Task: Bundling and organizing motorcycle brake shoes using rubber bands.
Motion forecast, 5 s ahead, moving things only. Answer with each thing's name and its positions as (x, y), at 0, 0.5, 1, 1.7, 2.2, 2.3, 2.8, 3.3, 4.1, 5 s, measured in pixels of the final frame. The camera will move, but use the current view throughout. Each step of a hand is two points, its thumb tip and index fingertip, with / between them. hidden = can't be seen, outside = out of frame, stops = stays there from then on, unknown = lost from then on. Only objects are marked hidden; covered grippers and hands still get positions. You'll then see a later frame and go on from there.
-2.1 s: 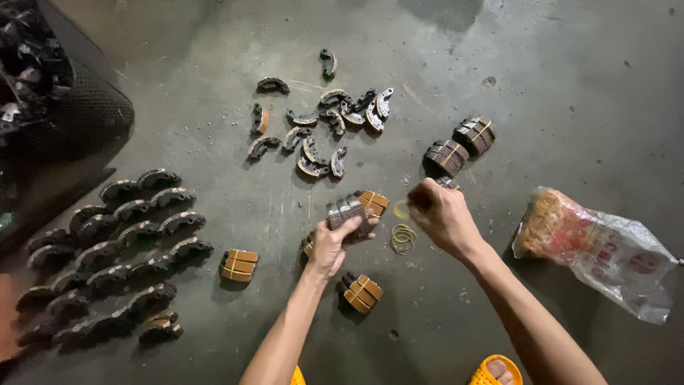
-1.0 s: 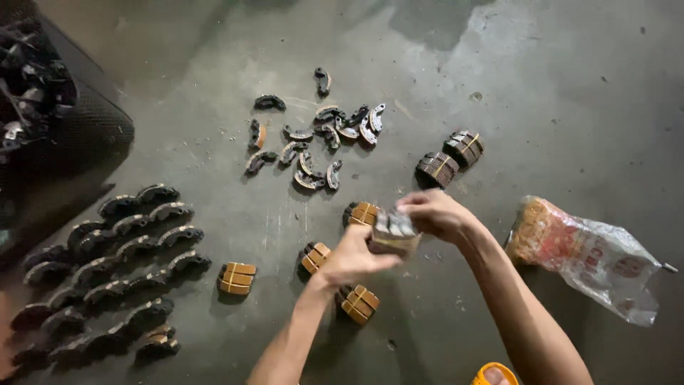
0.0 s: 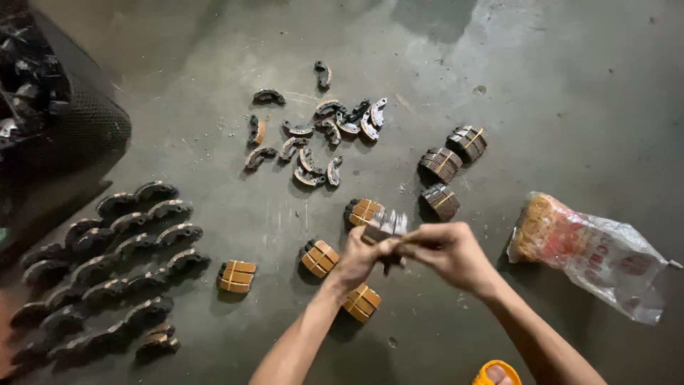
dark brown brake shoe bundle: (385, 232) (464, 307) (477, 265) (516, 169) (502, 179) stops
orange brake shoe bundle: (361, 303) (361, 303) (361, 303) (361, 303) (361, 303) (361, 303) (359, 282) (357, 272) (321, 255) (298, 274)
orange brake shoe bundle: (320, 258) (320, 258) (320, 258) (320, 258) (320, 258) (320, 258) (320, 258) (320, 258) (269, 287) (289, 305)
left hand: (404, 239)/(396, 243) (405, 335)/(423, 321) (413, 281)/(419, 286) (416, 257)/(405, 246) (297, 254)/(290, 251) (303, 257)/(296, 250) (319, 282)/(320, 277) (343, 281)/(334, 274) (255, 276)/(267, 267) (271, 284)/(293, 264)
right hand: (401, 254)/(397, 246) (427, 297)/(430, 292) (411, 250)/(402, 246) (489, 191)/(510, 171) (431, 275)/(427, 251) (402, 292)/(403, 264) (354, 309)/(358, 268) (364, 280)/(345, 253) (328, 277)/(329, 248) (346, 250)/(346, 219)

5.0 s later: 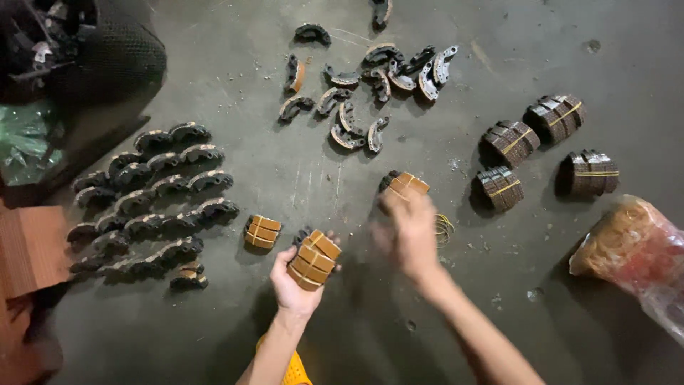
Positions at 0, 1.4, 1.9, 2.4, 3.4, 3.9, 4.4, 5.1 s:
orange brake shoe bundle: (320, 247) (334, 276) hidden hidden outside outside outside outside
orange brake shoe bundle: (309, 269) (331, 293) hidden hidden outside outside outside outside
orange brake shoe bundle: (404, 188) (395, 253) (481, 311) outside outside outside outside outside
left hand: (292, 249)/(317, 230) (330, 277)/(354, 265) unknown
right hand: (376, 227)/(381, 194) (396, 268)/(391, 236) (453, 318)/(480, 294) outside outside outside outside outside

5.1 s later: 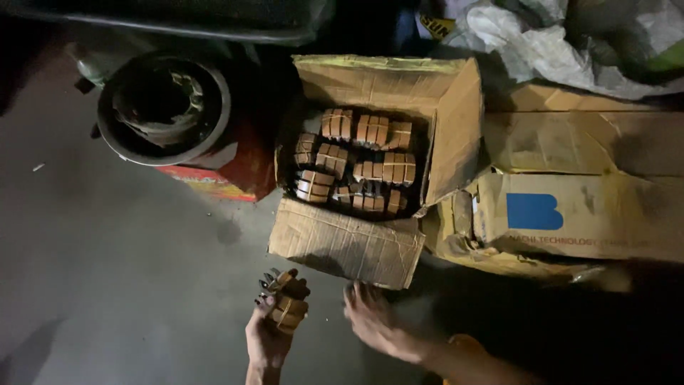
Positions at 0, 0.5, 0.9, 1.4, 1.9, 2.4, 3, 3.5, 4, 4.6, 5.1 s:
orange brake shoe bundle: (286, 287) (285, 297) (286, 306) (301, 289) (326, 201) (309, 230) (383, 128) (369, 82) hidden hidden hidden
orange brake shoe bundle: (286, 312) (285, 327) (286, 337) (296, 318) (322, 227) hidden hidden (335, 142) (344, 130) (360, 84) (375, 97)
orange brake shoe bundle: (365, 246) (377, 218) (363, 165) hidden hidden hidden hidden hidden hidden hidden hidden
small taped cardboard box: (361, 166) (361, 166) (361, 166) (361, 184) (363, 166) (369, 167) stops
left hand: (272, 300)/(292, 274) (269, 317)/(290, 288) (272, 324)/(294, 288) (282, 305)/(306, 278) (306, 194)/(320, 190) (221, 222)/(289, 206) (309, 113)/(366, 126) (331, 154)/(332, 131) (316, 132)/(342, 117) (391, 66)/(376, 76) (352, 136)/(352, 131)
right hand: (346, 317)/(347, 287) (365, 235)/(375, 203) (363, 139)/(391, 118) (337, 208)/(354, 177) (369, 221)/(375, 195) (305, 270)/(314, 209) (382, 130)/(392, 110) (373, 95)/(365, 60) (371, 104)/(374, 103) (361, 97)/(356, 82) (371, 90)/(374, 94)

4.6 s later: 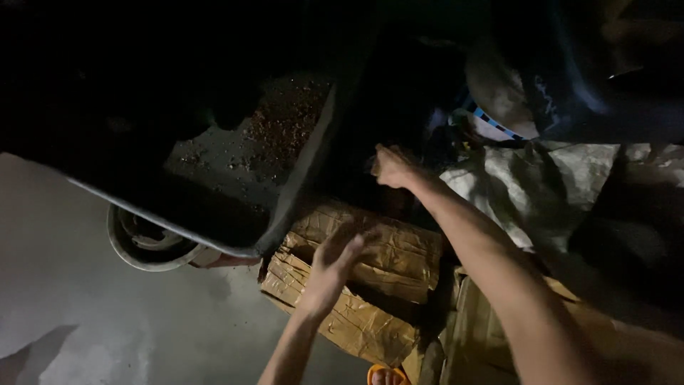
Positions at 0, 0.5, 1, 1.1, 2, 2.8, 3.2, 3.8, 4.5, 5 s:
orange brake shoe bundle: (379, 167) (398, 173) hidden hidden hidden hidden hidden hidden hidden hidden
left hand: (365, 238)/(363, 220) (316, 290)/(323, 275) (275, 295)/(262, 267) (262, 310)/(258, 305) outside outside outside outside outside outside
right hand: (378, 180)/(376, 164) (394, 166)/(398, 169) (327, 275)/(323, 264) (288, 318)/(254, 302) outside outside outside outside outside outside

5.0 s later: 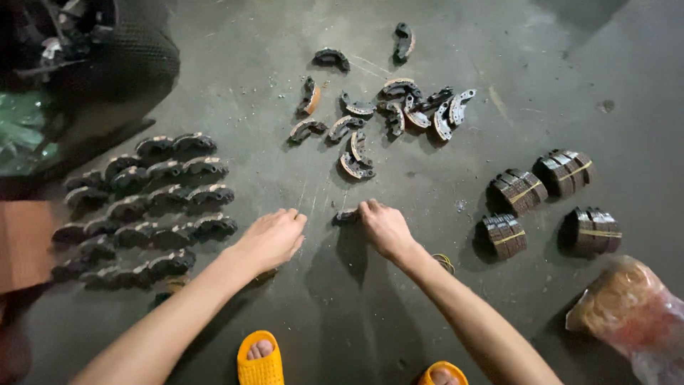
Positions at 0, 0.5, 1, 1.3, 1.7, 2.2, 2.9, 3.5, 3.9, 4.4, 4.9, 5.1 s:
curved brake shoe: (355, 169) (355, 176) (374, 190) (350, 205) stops
curved brake shoe: (358, 148) (358, 148) (358, 148) (358, 148) (363, 141) (351, 193) stops
curved brake shoe: (344, 126) (344, 126) (344, 126) (344, 126) (344, 126) (344, 126) (351, 181) stops
curved brake shoe: (307, 128) (307, 128) (307, 128) (307, 128) (307, 128) (307, 128) (311, 131) (403, 220) (395, 221) stops
curved brake shoe: (394, 118) (394, 118) (394, 118) (394, 118) (394, 118) (394, 118) (394, 118) (394, 118) (387, 113) (397, 196) (400, 203) (398, 209)
left hand: (299, 235)/(296, 225) (342, 223)/(342, 202) (348, 227)/(343, 212) (350, 226)/(341, 211) (344, 225)/(336, 206) (344, 223)/(337, 202) (311, 145)/(303, 128) (398, 228)/(401, 214) (338, 189)/(330, 166) (306, 234)/(309, 177) stops
right hand: (372, 218)/(367, 205) (361, 193)/(367, 184) (389, 196)/(390, 183) (357, 202)/(357, 192) (365, 156)/(369, 141) (359, 169)/(355, 159) (363, 176)/(361, 168) (435, 177)/(436, 172) (400, 126)/(404, 114) (387, 207)/(395, 180) (400, 209)/(404, 194) (416, 193)/(419, 190)

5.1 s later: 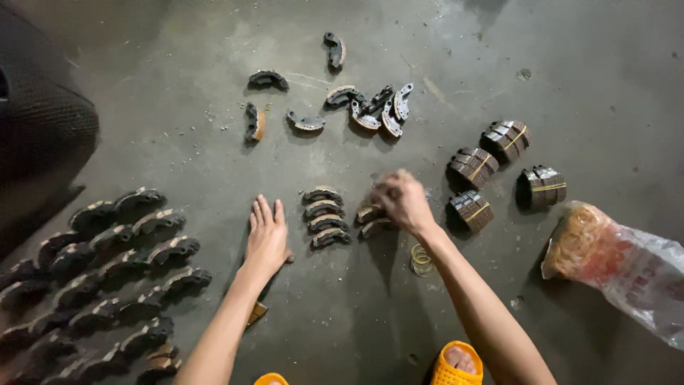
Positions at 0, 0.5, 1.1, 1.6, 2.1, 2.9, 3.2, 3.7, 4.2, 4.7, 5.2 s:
curved brake shoe: (390, 120) (375, 160) (365, 199) (367, 199) (367, 199) (367, 199) (367, 199) (367, 199) (367, 199) hidden hidden
curved brake shoe: (364, 119) (364, 119) (364, 119) (342, 137) (363, 171) (364, 184) stops
curved silver brake shoe: (403, 102) (403, 102) (403, 102) (403, 102) (403, 102) (388, 121) (389, 121) (389, 116) (259, 169) (277, 181) (260, 184)
curved black brake shoe: (378, 101) (378, 101) (378, 101) (378, 101) (378, 101) (378, 101) (401, 78) (418, 92) stops
curved brake shoe: (305, 123) (305, 123) (305, 123) (305, 123) (305, 123) (305, 123) (305, 123) (305, 123) (305, 123) (257, 161) (252, 169)
left hand: (286, 255)/(275, 202) (287, 260)/(274, 204) (288, 259)/(276, 203) (288, 259)/(276, 203) (288, 260)/(276, 204) (288, 262)/(275, 205) (288, 262)/(276, 206) (289, 262)/(277, 204) (288, 256)/(273, 210) (276, 194)/(267, 181) (263, 194)/(245, 168)
right hand: (384, 192)/(386, 188) (391, 164)/(395, 156) (375, 193)/(370, 184) (368, 152)/(366, 136) (377, 169)/(369, 165) (393, 93)/(403, 94) (391, 81)/(406, 78) (388, 130)/(402, 112) (270, 166)/(264, 160) (279, 156)/(279, 140) (262, 147)/(255, 143)

